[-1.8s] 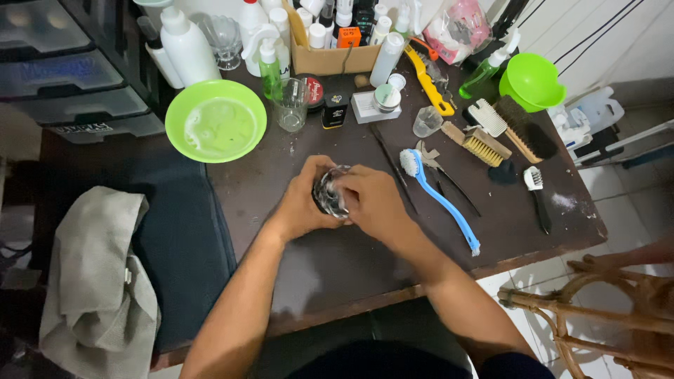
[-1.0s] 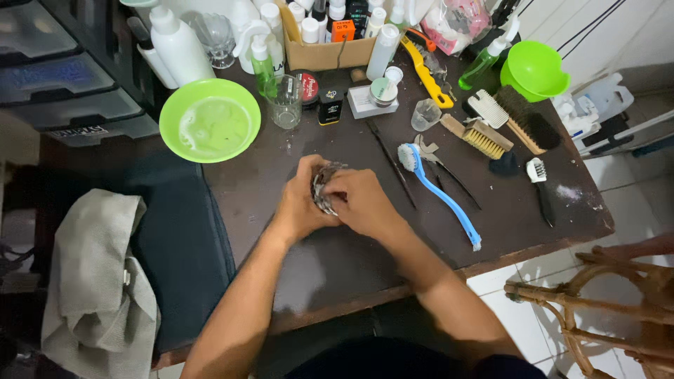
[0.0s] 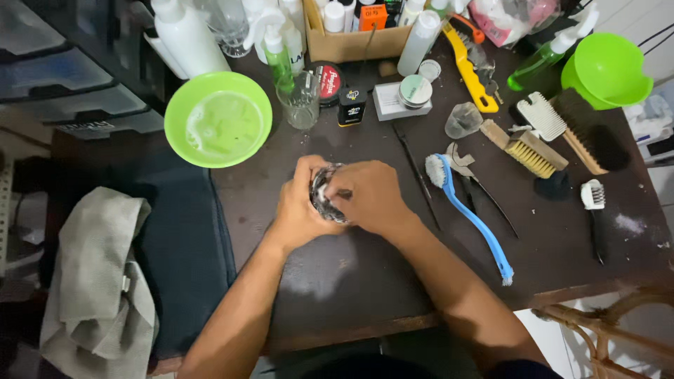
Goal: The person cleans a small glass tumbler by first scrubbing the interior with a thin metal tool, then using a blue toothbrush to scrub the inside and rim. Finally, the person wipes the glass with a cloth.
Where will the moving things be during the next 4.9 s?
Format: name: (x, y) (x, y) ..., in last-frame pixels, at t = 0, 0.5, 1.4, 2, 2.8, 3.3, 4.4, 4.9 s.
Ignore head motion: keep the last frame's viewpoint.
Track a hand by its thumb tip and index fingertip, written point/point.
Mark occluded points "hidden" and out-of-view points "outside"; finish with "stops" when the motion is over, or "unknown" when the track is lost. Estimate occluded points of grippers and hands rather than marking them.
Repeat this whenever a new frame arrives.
small ribbed glass tumbler: (329, 195) (330, 195) (333, 195) (336, 194) (336, 187) (315, 180) (339, 181) (339, 185)
small crumpled white cloth scrap: (325, 193) (328, 189) (330, 185) (331, 182) (374, 188) (401, 183) stops
left hand: (350, 222)/(325, 168) (350, 220)/(325, 167) (355, 225)/(329, 171) (357, 222)/(332, 167) (360, 214)/(318, 166) (337, 186)/(293, 173) (345, 222)/(313, 158) (333, 194)/(339, 160)
right hand: (328, 197)/(331, 197) (337, 182)/(342, 196) (328, 191)/(331, 196) (331, 192)/(337, 193) (386, 183)/(376, 178) (305, 220)/(303, 173) (317, 207)/(337, 155) (340, 177)/(343, 185)

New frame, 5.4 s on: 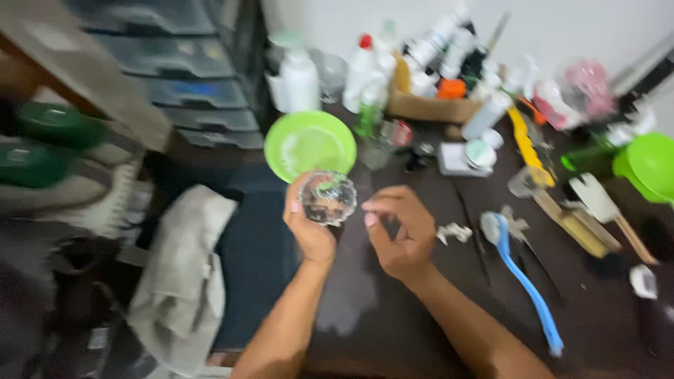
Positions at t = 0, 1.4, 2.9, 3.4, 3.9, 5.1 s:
small ribbed glass tumbler: (326, 198) (230, 195) (243, 212) (246, 217) (246, 217) (250, 222)
clear plastic drawer with blue lettering: (195, 92) (195, 92) (195, 92) (195, 92) (195, 92) (199, 118)
left hand: (296, 197)/(322, 176) (220, 225)/(228, 197) (218, 225)/(229, 195) (214, 227)/(237, 195) stops
right hand: (367, 213)/(362, 208) (181, 178)/(148, 186) (189, 122)/(198, 126) (216, 116)/(219, 111) (230, 119)/(221, 122) (189, 165)/(175, 157)

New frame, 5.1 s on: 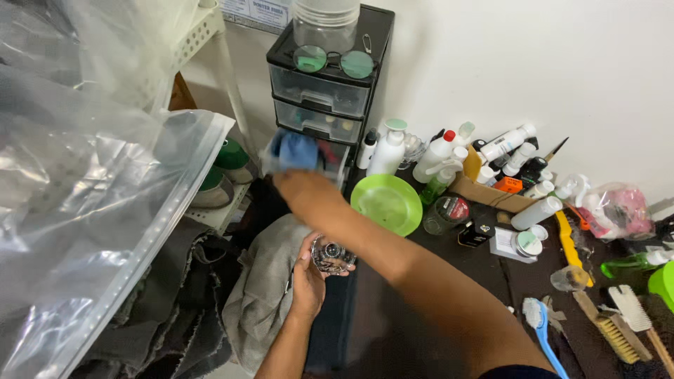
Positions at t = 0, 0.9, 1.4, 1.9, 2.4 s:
small ribbed glass tumbler: (333, 254) (442, 239) (458, 254) (448, 237) (445, 242)
clear plastic drawer with blue lettering: (305, 162) (318, 146) stops
thin metal tool: hidden (494, 308) (508, 261) (442, 250) (462, 250)
left hand: (310, 253)/(323, 233) (414, 229)/(427, 209) (432, 241)/(454, 224) (423, 243)/(435, 215) (416, 237)/(435, 218)
right hand: (295, 197)/(285, 189) (487, 275)/(480, 279) (503, 259)/(507, 261) (437, 250)/(439, 250) (467, 257)/(459, 258)

